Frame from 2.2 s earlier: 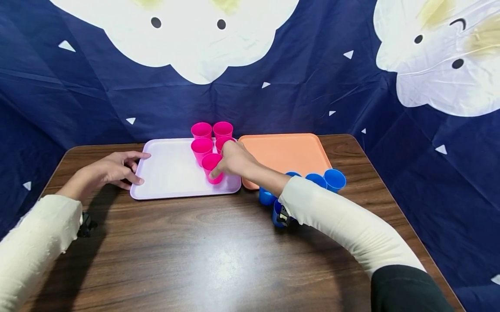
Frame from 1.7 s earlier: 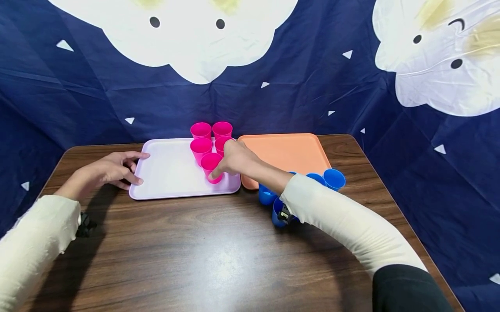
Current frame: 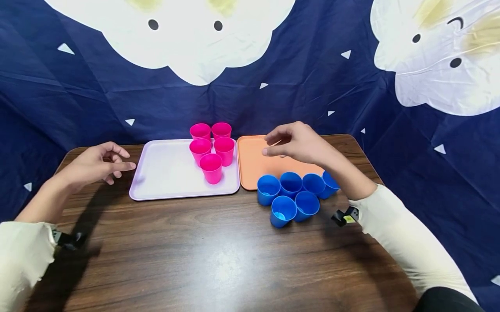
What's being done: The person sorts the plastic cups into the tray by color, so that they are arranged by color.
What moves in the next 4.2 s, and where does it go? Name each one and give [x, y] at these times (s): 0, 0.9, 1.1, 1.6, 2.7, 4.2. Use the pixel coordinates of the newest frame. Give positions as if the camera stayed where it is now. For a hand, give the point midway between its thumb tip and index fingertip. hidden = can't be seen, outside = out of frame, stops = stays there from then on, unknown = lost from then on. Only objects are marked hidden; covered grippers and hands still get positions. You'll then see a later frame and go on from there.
left hand: [123, 162] [164, 166] [178, 169] [201, 178] [232, 186] [260, 185]
right hand: [259, 147] [318, 135] [323, 137] [322, 152] [315, 160] [314, 160]

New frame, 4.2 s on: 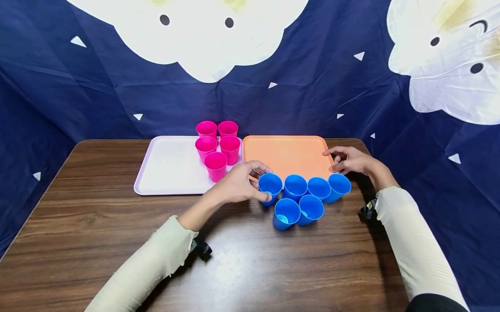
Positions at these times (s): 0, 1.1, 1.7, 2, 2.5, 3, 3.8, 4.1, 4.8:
blue plastic cup: [270, 188] [272, 147] [269, 138] stops
left hand: [265, 186] [268, 141] [262, 131] [260, 129] [261, 128] [261, 127] [266, 131] [266, 137] [282, 155]

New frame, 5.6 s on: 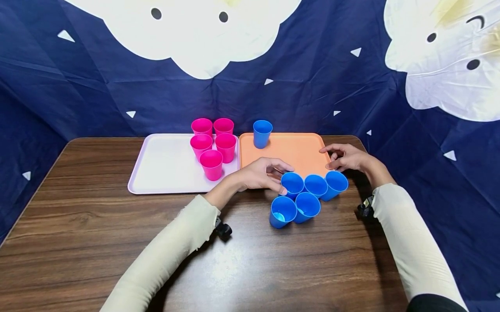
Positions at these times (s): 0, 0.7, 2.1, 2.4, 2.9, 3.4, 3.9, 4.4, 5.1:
blue plastic cup: [292, 185] [291, 178] [293, 139] [291, 136] stops
left hand: [283, 181] [284, 172] [287, 134] [284, 131] [286, 131] [285, 138] [280, 146] [277, 153] [282, 188]

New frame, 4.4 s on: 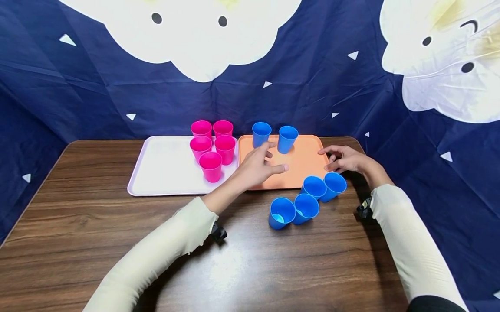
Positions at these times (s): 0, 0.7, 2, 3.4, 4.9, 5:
blue plastic cup: [282, 213] [282, 213] [279, 207] [274, 160] [292, 152] [292, 152]
left hand: [276, 155] [281, 189] [274, 206] [269, 157] [283, 149] [283, 149]

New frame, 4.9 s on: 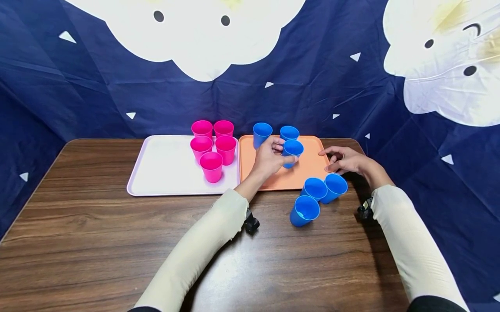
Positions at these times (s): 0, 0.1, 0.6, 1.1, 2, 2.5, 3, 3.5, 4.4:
blue plastic cup: [305, 211] [305, 211] [305, 211] [305, 211] [305, 211] [305, 211] [305, 211] [304, 211] [284, 170]
left hand: [284, 150] [284, 149] [285, 149] [281, 153] [284, 175] [294, 200] [298, 210] [297, 211] [276, 168]

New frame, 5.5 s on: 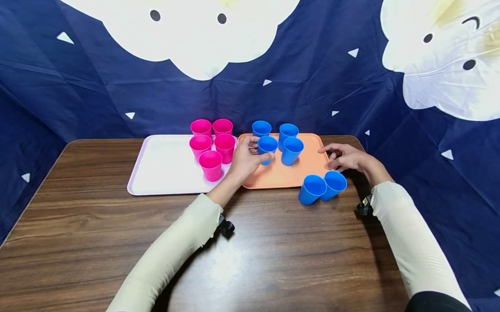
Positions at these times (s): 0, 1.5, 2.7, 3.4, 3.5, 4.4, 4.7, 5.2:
blue plastic cup: [312, 190] [312, 190] [312, 190] [312, 190] [312, 190] [312, 188] [307, 175] [296, 169]
left hand: [259, 147] [255, 155] [267, 173] [295, 185] [298, 186] [305, 186] [300, 173] [290, 167]

